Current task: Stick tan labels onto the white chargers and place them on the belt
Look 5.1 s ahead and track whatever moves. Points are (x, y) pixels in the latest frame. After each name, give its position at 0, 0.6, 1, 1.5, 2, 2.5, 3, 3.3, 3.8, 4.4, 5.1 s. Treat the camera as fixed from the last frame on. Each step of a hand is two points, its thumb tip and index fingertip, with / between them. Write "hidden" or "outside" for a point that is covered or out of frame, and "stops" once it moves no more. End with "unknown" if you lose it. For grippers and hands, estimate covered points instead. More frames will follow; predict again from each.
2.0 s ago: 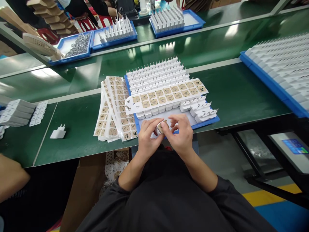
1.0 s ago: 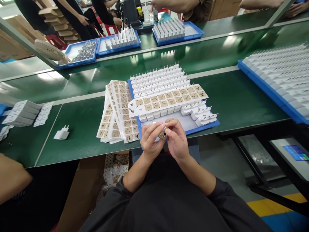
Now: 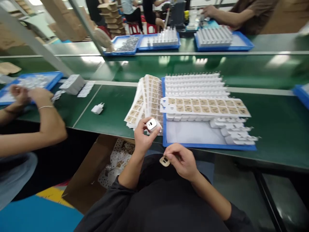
white charger: (152, 125) (98, 111) (102, 111) stops
white charger: hidden hidden hidden hidden hidden hidden hidden hidden (238, 141) (203, 137) (196, 142)
tan label: hidden hidden hidden hidden hidden (184, 100) (279, 150) (290, 167) (250, 152) (208, 149) (207, 144)
left hand: (160, 127)/(153, 120) (107, 111)/(97, 113) (143, 102)/(141, 98) (172, 97)/(171, 92) (173, 97)/(172, 93) (170, 96)/(169, 92) (224, 136)/(237, 130) (239, 143)/(251, 144) (232, 143)/(240, 138) (203, 145)/(202, 132) (196, 151)/(200, 136)
right hand: (166, 155)/(165, 156) (139, 161)/(134, 160) (149, 154)/(142, 153) (177, 99)/(173, 97) (177, 98)/(175, 99) (188, 95)/(187, 95) (294, 152)/(303, 154) (305, 171)/outside (257, 154)/(260, 154) (216, 146)/(216, 144) (213, 142)/(216, 140)

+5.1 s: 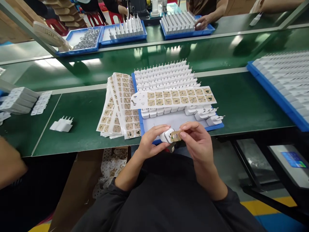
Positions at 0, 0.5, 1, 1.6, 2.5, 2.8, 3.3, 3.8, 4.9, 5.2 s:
white charger: (168, 136) (166, 137) (167, 137) (166, 136) (166, 135) (166, 136) (167, 136) (153, 133) (61, 122) (62, 121)
tan label: (176, 136) (171, 137) (171, 138) (170, 137) (168, 135) (167, 138) (169, 138) (156, 137) hidden hidden
left hand: (169, 145)/(169, 129) (166, 145)/(170, 127) (168, 146)/(171, 128) (167, 144)/(170, 127) (166, 142)/(162, 133) (169, 141)/(165, 135) (169, 141)/(167, 137) (155, 139)/(148, 125) (70, 120)/(60, 121) (115, 103)/(112, 99)
right hand: (180, 133)/(183, 130) (176, 134)/(178, 132) (176, 134)/(178, 132) (173, 133)/(175, 131) (166, 141)/(166, 130) (168, 133)/(168, 131) (169, 132)/(169, 132) (161, 138)/(160, 138) (130, 161)/(124, 160) (137, 150)/(130, 152)

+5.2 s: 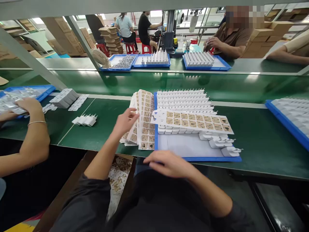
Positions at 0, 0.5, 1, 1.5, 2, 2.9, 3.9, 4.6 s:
white charger: hidden hidden hidden hidden hidden (208, 154) (184, 156) (183, 155)
tan label: hidden hidden (173, 119) (171, 121) (188, 143) (209, 175) (187, 159) (184, 156)
left hand: (138, 116)/(136, 111) (168, 120)/(165, 107) (165, 121)/(165, 110) (164, 122)/(164, 111) (164, 120)/(159, 104) (202, 157)/(194, 143) (181, 162)/(181, 149) (182, 163)/(182, 150)
right hand: (151, 164)/(144, 164) (173, 122)/(170, 117) (174, 119)/(172, 120) (174, 120)/(171, 120) (194, 142)/(194, 142) (217, 172)/(217, 172) (192, 156)/(194, 156) (190, 153)/(191, 154)

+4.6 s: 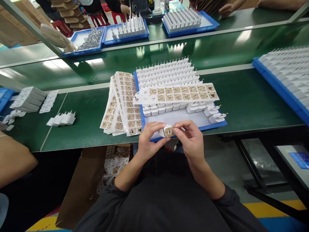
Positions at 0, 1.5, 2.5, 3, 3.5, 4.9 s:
white charger: (166, 131) (164, 131) (88, 120) (79, 113) (75, 118) (75, 118)
tan label: (169, 131) (168, 136) (127, 160) hidden hidden hidden
left hand: (169, 138)/(166, 126) (169, 138)/(164, 138) (96, 121)/(84, 116) (86, 116)/(77, 117) (106, 103)/(104, 99) (144, 93)/(145, 100)
right hand: (174, 128)/(176, 128) (168, 132)/(167, 131) (124, 157)/(122, 157) (124, 165)/(124, 162) (135, 156)/(131, 152) (168, 105)/(166, 105)

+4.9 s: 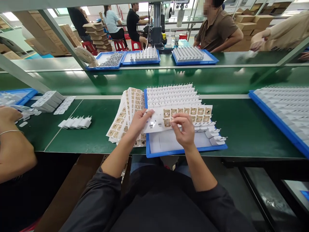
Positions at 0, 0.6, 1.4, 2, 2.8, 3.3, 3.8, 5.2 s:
white charger: hidden hidden (186, 144) (175, 146) (174, 147) (174, 147) (169, 144) (165, 148)
tan label: (168, 122) (200, 150) (186, 157) (181, 149) (176, 147) (175, 148) (168, 145) (165, 149)
long white sheet of tan labels: (177, 117) (169, 107) stops
left hand: (152, 109)/(151, 115) (192, 134)/(198, 123) (181, 151)/(176, 138) (177, 154)/(176, 139) (178, 155)/(179, 140) (177, 155)/(178, 139) (171, 153)/(169, 137) (170, 154)/(169, 141)
right hand: (173, 123)/(171, 122) (201, 151)/(201, 151) (193, 152)/(192, 152) (184, 146)/(184, 146) (181, 144)/(182, 144) (178, 144)/(180, 144) (173, 147)/(172, 141) (169, 146)/(168, 144)

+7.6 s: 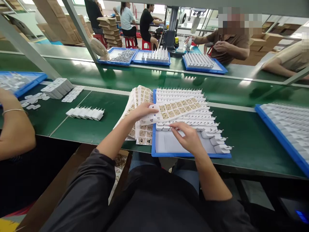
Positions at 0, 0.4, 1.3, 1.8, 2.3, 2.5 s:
white charger: hidden hidden hidden (156, 136) (157, 142) (158, 142)
tan label: hidden hidden (186, 132) (165, 150) (157, 156) (162, 149)
left hand: (160, 111)/(158, 111) (162, 108)/(161, 109) (163, 123)/(163, 116) (156, 138)/(151, 130) (157, 148)/(157, 134) (159, 149)/(160, 136)
right hand: (173, 129)/(168, 128) (164, 109)/(159, 106) (191, 134)/(192, 132) (169, 147)/(169, 147) (161, 152)/(161, 152) (166, 145)/(166, 145)

